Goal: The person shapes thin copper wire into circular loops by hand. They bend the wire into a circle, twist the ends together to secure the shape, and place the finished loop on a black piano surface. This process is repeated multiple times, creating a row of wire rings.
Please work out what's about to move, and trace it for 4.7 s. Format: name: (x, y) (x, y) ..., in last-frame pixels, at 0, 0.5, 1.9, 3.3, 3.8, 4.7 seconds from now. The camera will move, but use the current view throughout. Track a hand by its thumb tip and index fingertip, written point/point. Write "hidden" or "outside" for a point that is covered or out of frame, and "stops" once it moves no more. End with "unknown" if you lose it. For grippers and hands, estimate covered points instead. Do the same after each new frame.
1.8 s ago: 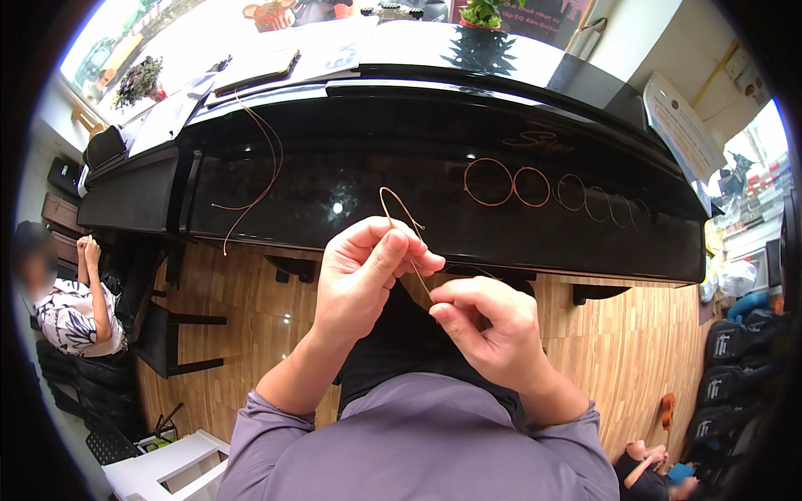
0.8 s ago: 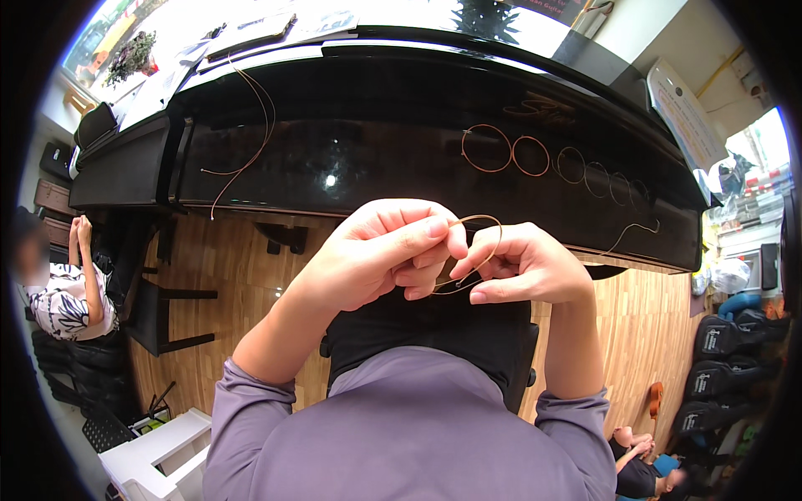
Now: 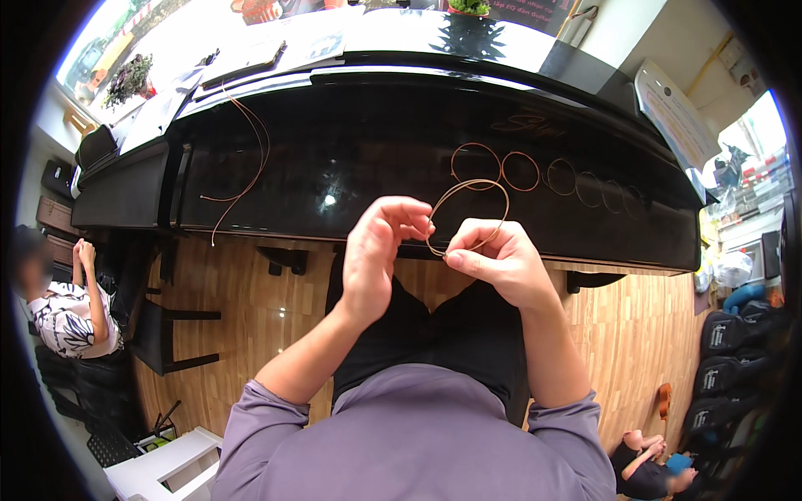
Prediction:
thin copper wire: (469, 218) (448, 217) (445, 240) (437, 229) (430, 232) (430, 236)
left hand: (377, 213)/(426, 211) (402, 214)/(418, 226) (408, 228)/(419, 233) (398, 209)/(412, 223) (402, 204)/(409, 215) (404, 208)/(427, 214)
right hand: (452, 255)/(451, 255) (435, 268)/(432, 269) (436, 282)/(436, 280) (473, 204)/(468, 227) (464, 202)/(451, 220) (466, 197)/(467, 199)

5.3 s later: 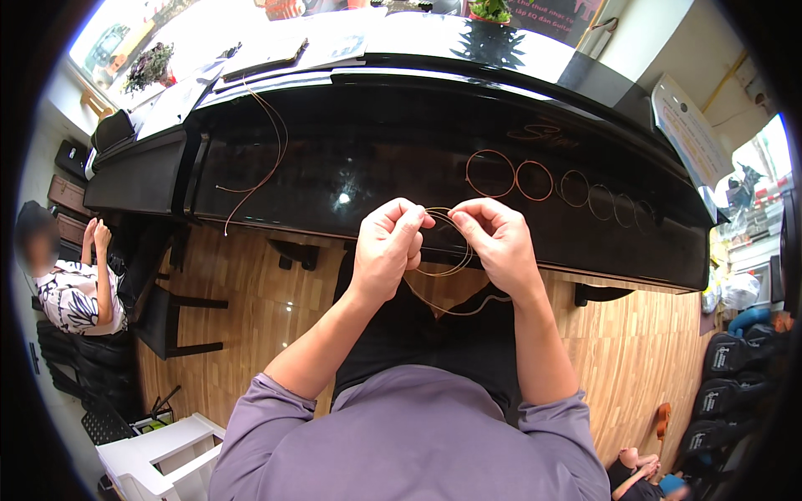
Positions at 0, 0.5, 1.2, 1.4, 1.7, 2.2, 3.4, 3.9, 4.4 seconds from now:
thin copper wire: (440, 240) (435, 228) (437, 236) (441, 237) (446, 247) (442, 248) (440, 244) (424, 204) (434, 209)
left hand: (417, 208)/(423, 226) (410, 194)/(415, 210) (420, 203)/(426, 218) (423, 205)/(431, 220) (431, 213)/(438, 229) (432, 214)/(438, 228) (423, 205)/(432, 218) (383, 177)/(400, 182) (390, 185)/(407, 189)
right hand: (458, 216)/(453, 218) (463, 234)/(443, 225) (447, 228)/(441, 216) (455, 222)/(448, 216) (481, 208)/(459, 223) (463, 218)/(462, 219) (451, 252)/(457, 205) (411, 312)/(430, 311) (470, 238)/(452, 243)

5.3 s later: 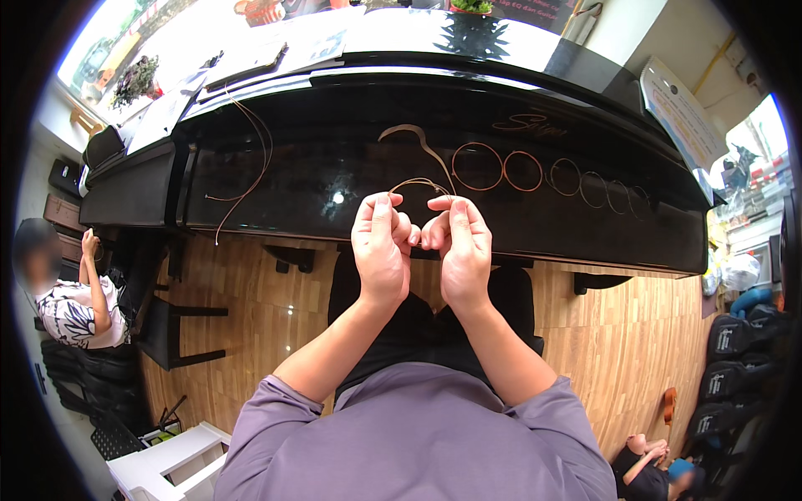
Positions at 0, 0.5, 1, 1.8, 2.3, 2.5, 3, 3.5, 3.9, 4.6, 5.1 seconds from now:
thin copper wire: (421, 210) (436, 221) (440, 227) (436, 230) (434, 233) (434, 232) (438, 236) (436, 232) (443, 223) stops
left hand: (382, 197)/(399, 199) (408, 211)/(421, 213) (427, 224)/(433, 194) (416, 232)/(421, 217) (423, 232)/(423, 218) (413, 226)/(422, 218) (435, 233)/(435, 231) (396, 255)/(414, 240) (389, 243)/(377, 227) (430, 231)/(432, 219) (424, 256)/(442, 266)
right hand: (461, 199)/(433, 205) (476, 190)/(473, 224) (467, 196)/(476, 227) (450, 187)/(452, 213) (445, 192)/(447, 217) (448, 190)/(450, 216) (443, 196)/(444, 220) (461, 190)/(458, 216) (475, 183)/(470, 209) (486, 184)/(479, 209) (485, 185)/(477, 204)

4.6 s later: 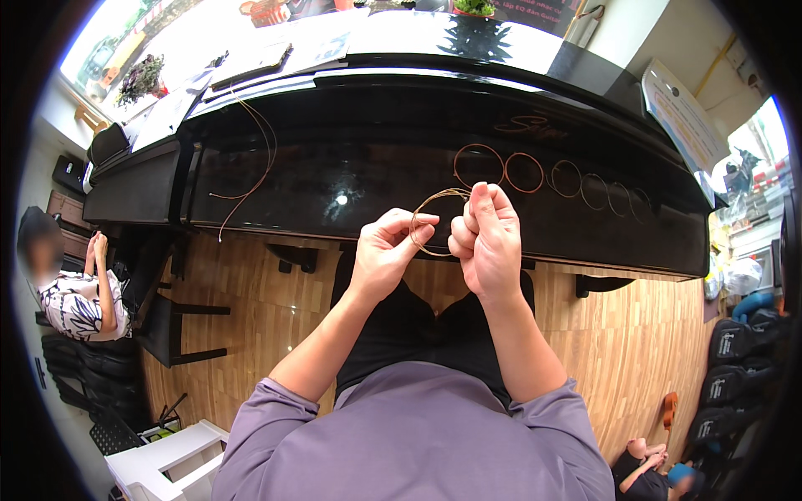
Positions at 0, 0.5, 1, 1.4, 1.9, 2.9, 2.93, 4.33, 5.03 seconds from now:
thin copper wire: (442, 222) (447, 219) (439, 221) (434, 224) (436, 222) (419, 192) (422, 193) (437, 206) (430, 197)
left hand: (432, 230)/(435, 219) (426, 255)/(443, 265) (408, 226)/(410, 204) (423, 193)/(434, 200) (413, 182)/(400, 211) (368, 164)/(377, 197) (372, 165)/(380, 198) (389, 178)/(400, 207) (384, 180)/(398, 213)
right hand: (487, 184)/(480, 208) (486, 185)/(478, 204) (477, 184)/(472, 214) (457, 202)/(450, 203) (458, 204)/(445, 199) (431, 247)/(424, 235) (429, 247)/(422, 236) (459, 233)/(466, 225) (451, 226)/(459, 217)

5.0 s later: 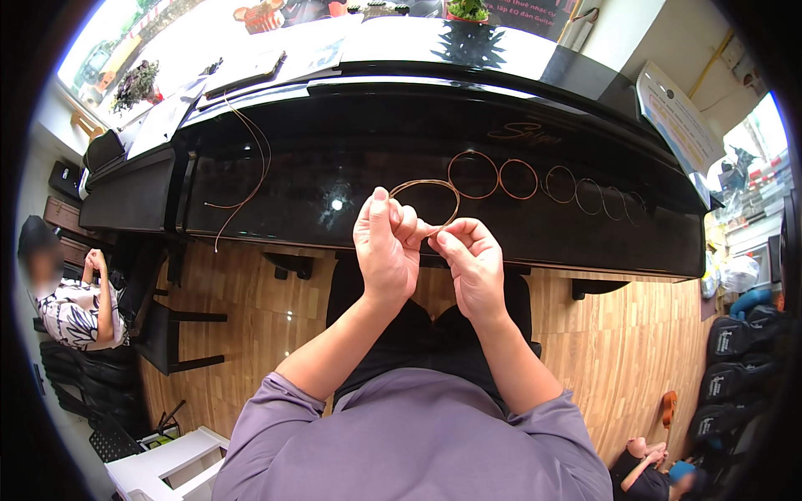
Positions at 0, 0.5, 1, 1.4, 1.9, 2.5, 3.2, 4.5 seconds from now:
thin copper wire: (424, 207) (425, 223) (426, 223) (426, 216) (437, 224) (439, 259) (433, 263) (428, 264)
left hand: (377, 191)/(392, 223) (383, 200)/(392, 231) (381, 193)/(391, 224) (376, 195)/(392, 225) (393, 209)/(393, 169) (434, 242)/(463, 228) (427, 243)/(449, 226) (437, 228)/(436, 236)
right hand: (445, 235)/(453, 226) (448, 243)/(440, 224) (455, 258)/(451, 248) (447, 235)/(453, 221) (460, 223)/(476, 214) (462, 248)/(468, 224) (457, 251)/(467, 228) (447, 238)/(452, 233)

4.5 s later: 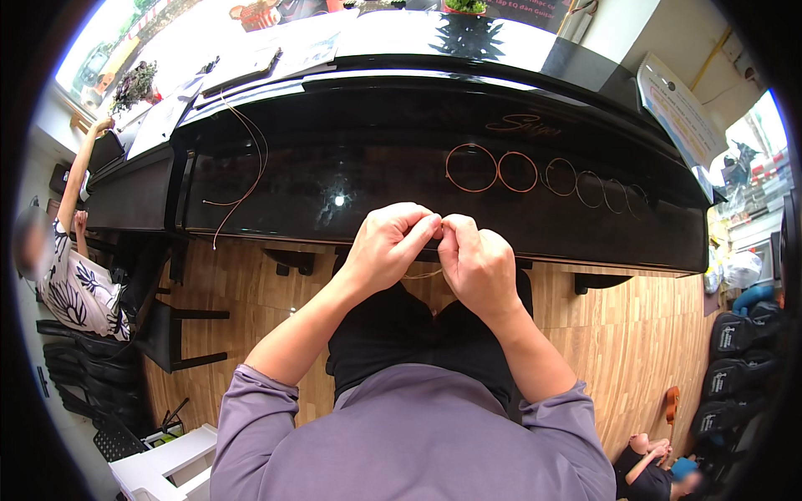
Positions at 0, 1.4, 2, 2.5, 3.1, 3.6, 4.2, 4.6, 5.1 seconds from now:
thin copper wire: (426, 258) (440, 212) (411, 207) (419, 227) (410, 227) (411, 235) (415, 236) (415, 237) (400, 251)
left hand: (434, 221)/(434, 229) (376, 187)/(410, 191) (375, 217)/(385, 220) (387, 206)/(408, 219) (387, 202)/(403, 216) (399, 202)/(411, 204) (402, 203)/(412, 201) (392, 201)/(399, 195) (378, 209)/(433, 201)
right hand: (444, 231)/(450, 226) (461, 211)/(455, 209) (440, 220)/(432, 218) (422, 195)/(414, 193) (437, 194)/(433, 214) (429, 203)/(426, 217) (430, 218)/(426, 209) (428, 215)/(434, 211) (419, 224)/(417, 218)

